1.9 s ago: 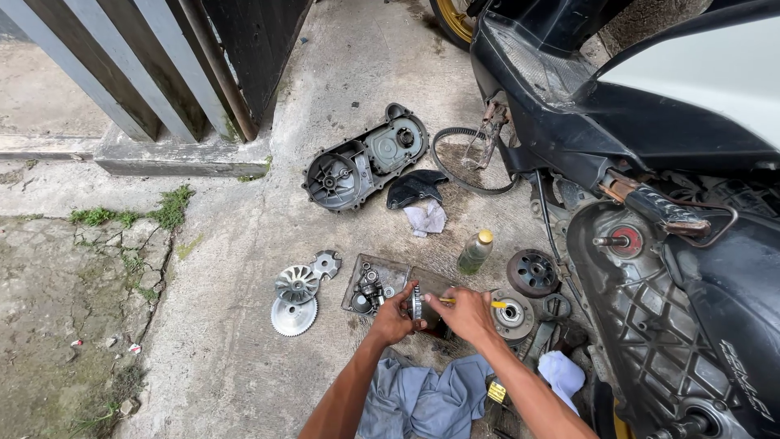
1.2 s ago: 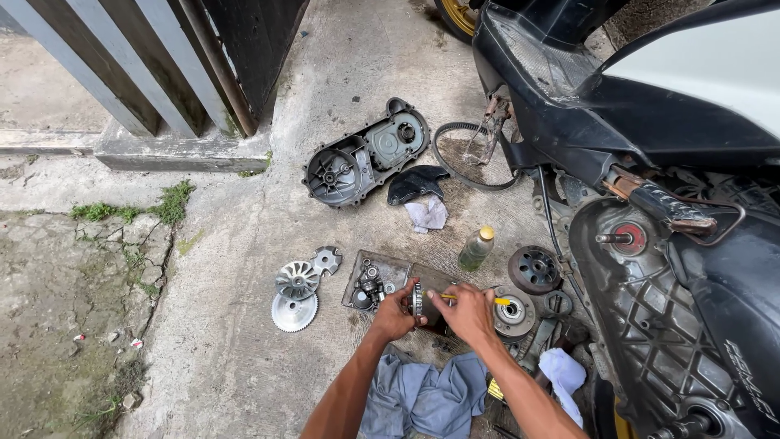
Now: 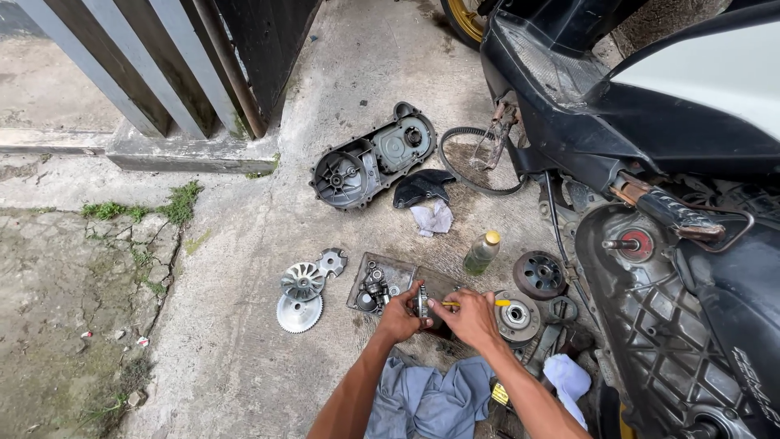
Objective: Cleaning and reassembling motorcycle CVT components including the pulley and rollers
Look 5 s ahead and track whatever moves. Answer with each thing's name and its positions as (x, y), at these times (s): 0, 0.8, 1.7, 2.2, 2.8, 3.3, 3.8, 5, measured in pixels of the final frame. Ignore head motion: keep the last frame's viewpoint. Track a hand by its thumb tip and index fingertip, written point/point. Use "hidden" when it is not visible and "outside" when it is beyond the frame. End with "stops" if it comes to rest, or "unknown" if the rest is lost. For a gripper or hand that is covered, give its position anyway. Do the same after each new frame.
round metal variator pulley: (422, 304) (421, 305) (419, 301) (421, 303) (421, 304) (421, 304) (415, 299) (439, 306)
yellow-handled brush: (474, 304) (471, 307) (483, 313) (470, 310) (481, 304) (479, 306) (443, 309) (477, 359)
left hand: (431, 323)/(423, 285) (432, 326)/(424, 284) (432, 320)/(408, 287) (431, 320)/(421, 285) (433, 320)/(425, 288) (432, 319)/(422, 287) (427, 315)/(413, 283) (417, 318)/(406, 277)
right hand: (432, 304)/(446, 313) (432, 303)/(446, 312) (448, 327)/(462, 324) (432, 307)/(445, 318) (437, 303)/(450, 312) (439, 303)/(451, 312) (448, 315)/(444, 308) (451, 298)/(458, 277)

